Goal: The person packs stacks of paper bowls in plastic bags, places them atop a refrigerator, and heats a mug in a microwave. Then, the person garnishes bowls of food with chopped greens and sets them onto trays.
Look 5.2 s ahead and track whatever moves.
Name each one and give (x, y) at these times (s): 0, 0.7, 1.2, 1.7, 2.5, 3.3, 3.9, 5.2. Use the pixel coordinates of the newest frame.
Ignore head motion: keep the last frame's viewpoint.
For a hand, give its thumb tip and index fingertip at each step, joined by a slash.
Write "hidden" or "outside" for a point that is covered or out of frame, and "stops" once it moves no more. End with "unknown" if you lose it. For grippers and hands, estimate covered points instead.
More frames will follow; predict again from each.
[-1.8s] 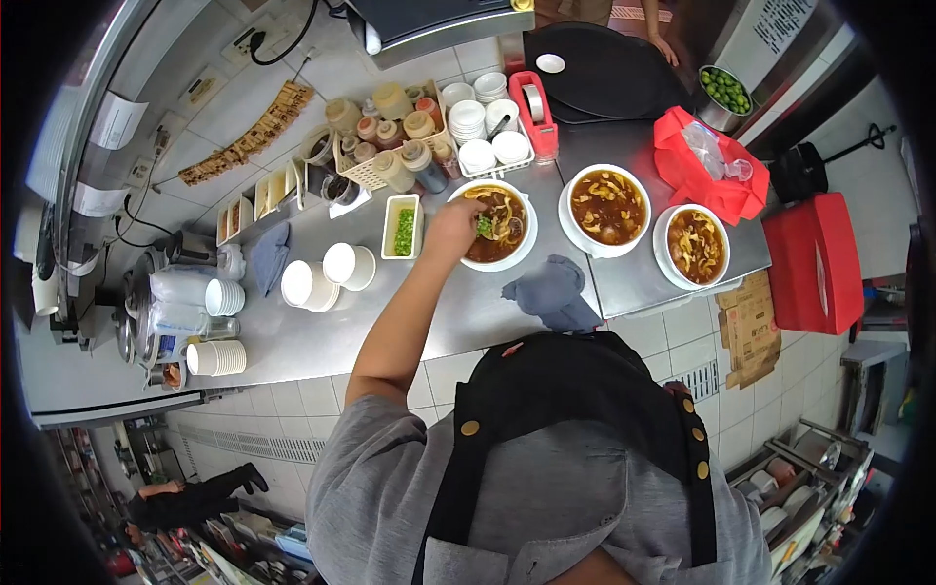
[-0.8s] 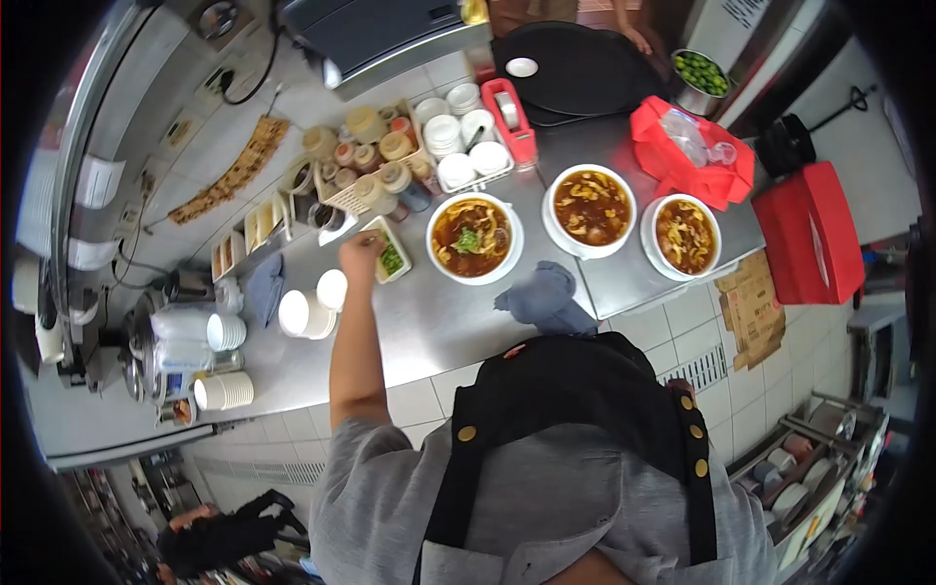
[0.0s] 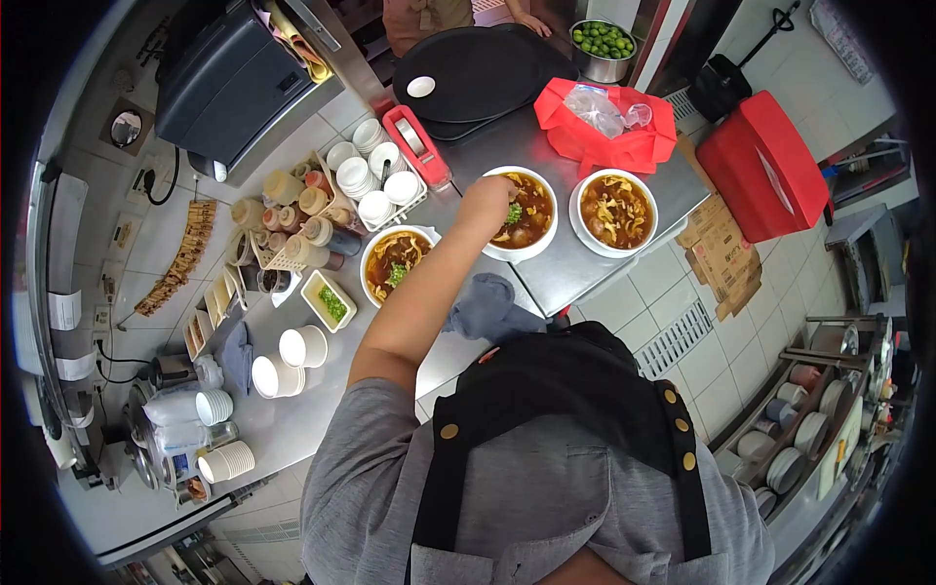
blue-grey wiping cloth: (488, 309) (488, 309) (488, 309) (488, 309) (488, 309) (488, 309) (488, 309) (663, 198)
left hand: (508, 198)/(514, 194) (340, 252)/(338, 247) (326, 291)/(328, 290) (321, 295)/(316, 289) (620, 202)/(618, 195) (633, 209)/(630, 199) (569, 252)/(554, 248) (652, 281)/(646, 274)
right hand: (647, 386)/(649, 383) (657, 367)/(657, 365) (652, 370)/(651, 366) (646, 371)/(645, 367) (681, 258)/(679, 254) (656, 208)/(652, 205) (646, 221)/(643, 223) (649, 178)/(656, 167)

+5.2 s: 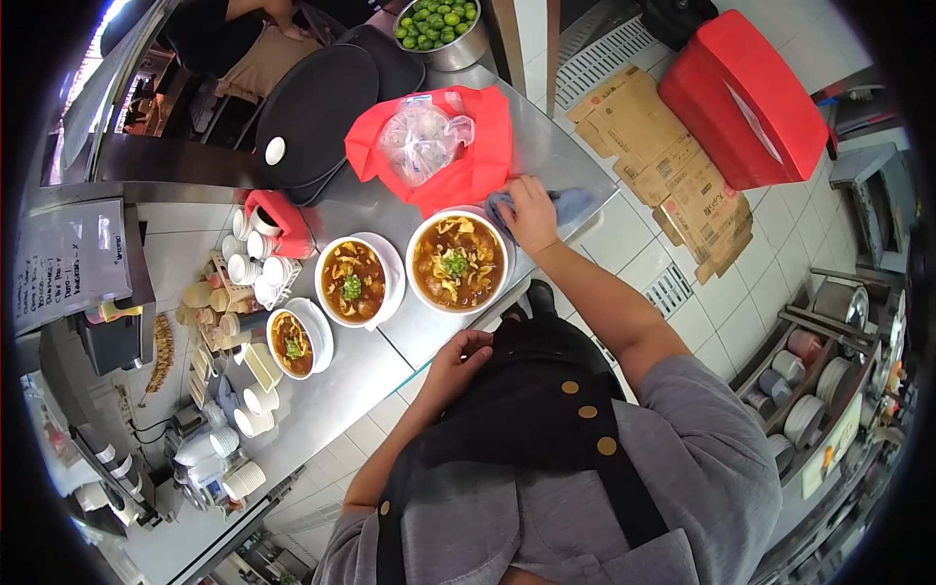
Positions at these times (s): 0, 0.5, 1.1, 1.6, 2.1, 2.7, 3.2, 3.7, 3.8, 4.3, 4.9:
white bowl of soup on a saucer: (459, 262) (459, 262) (457, 263) (465, 258) (416, 284) (273, 151) (297, 94) stops
left hand: (490, 353)/(490, 340) (475, 351)/(474, 340) (419, 289)/(412, 276) (402, 260)/(431, 251) (326, 280)/(374, 265) (209, 153)/(250, 137) (244, 101)/(273, 95) (261, 102)/(273, 108) (265, 128)/(267, 126) (262, 162)/(263, 159) (234, 231)/(229, 230)
right hand: (501, 204)/(507, 189) (500, 218)/(490, 212) (499, 218)/(509, 201) (496, 217)/(500, 219) (453, 225)/(458, 246) (289, 90)/(315, 111) (305, 51)/(329, 70) (309, 51)/(323, 62) (307, 57)/(329, 47) (316, 91)/(313, 77) (335, 223)/(337, 214)

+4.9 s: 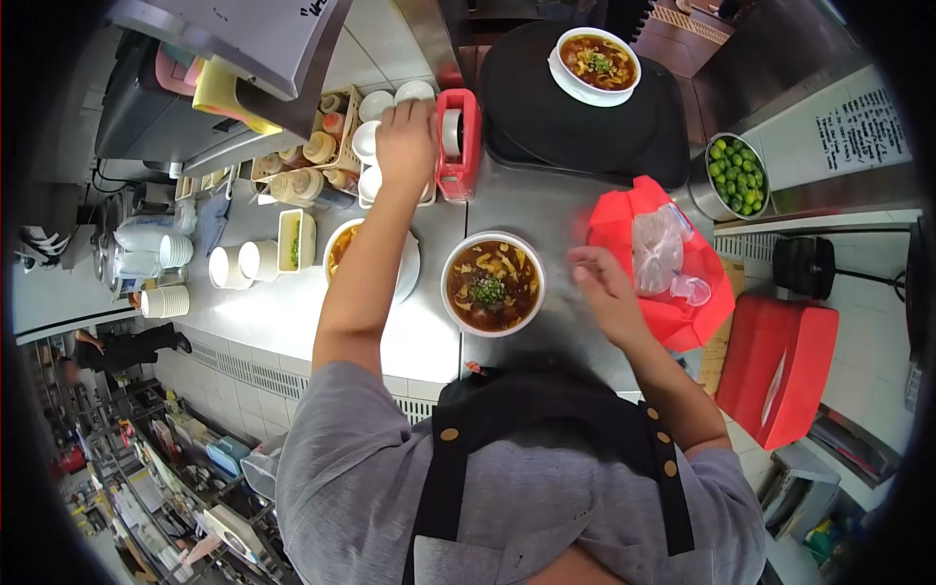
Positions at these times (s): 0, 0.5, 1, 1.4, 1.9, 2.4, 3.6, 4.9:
white bowl of soup on a saucer: (493, 284) (494, 284) (508, 234) (552, 142) (556, 127) (554, 124) (559, 116) (559, 116)
left hand: (435, 121)/(428, 111) (442, 254)/(463, 250) (446, 193)/(480, 197) (497, 83)/(537, 104) (512, 71)/(548, 93) (506, 69)/(541, 88) (505, 244)/(505, 230) (479, 320)/(491, 313)
right hand: (578, 272)/(575, 256) (545, 260)/(534, 266) (566, 197)/(550, 215) (612, 108)/(593, 138) (611, 93)/(582, 117) (612, 85)/(578, 110) outside/(630, 3) (704, 104)/(700, 106)

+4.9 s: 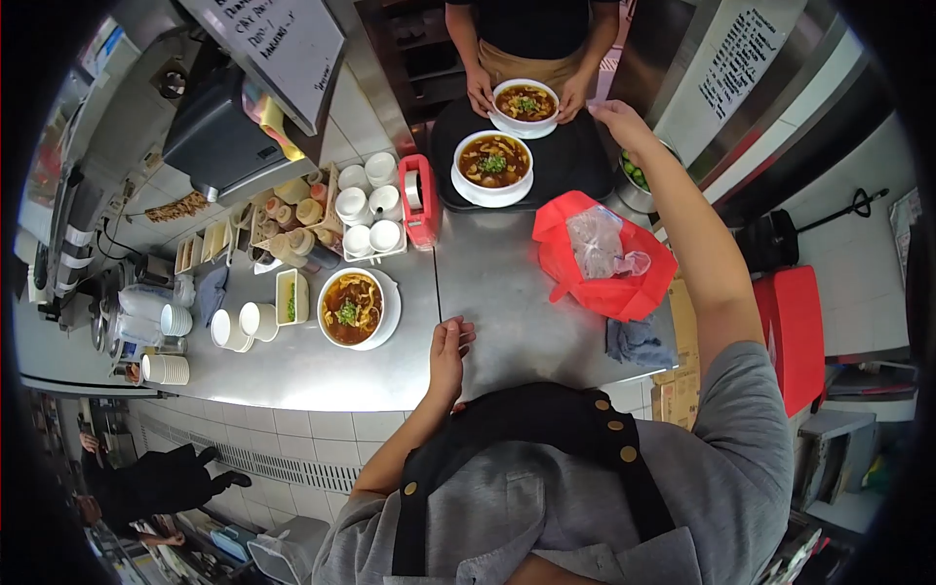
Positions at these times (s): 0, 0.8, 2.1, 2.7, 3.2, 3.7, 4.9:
blue-grey wiping cloth: (639, 341) (632, 337) (546, 329) stops
stacks of paper bowls in plastic bags: outside outside outside (745, 276) (732, 297) (758, 344) (569, 551)
left hand: (453, 323)/(463, 320) (565, 227)/(576, 239) (469, 331)/(468, 323) (549, 336)/(549, 329) (542, 341)/(544, 338) (569, 328)/(573, 323) (574, 563)/(609, 552)
right hand: (588, 110)/(591, 114) (625, 344)/(642, 328) (671, 327)/(696, 310) (786, 235)/(807, 247) (772, 268)/(777, 261) (780, 324)/(782, 319) (582, 574)/(598, 564)

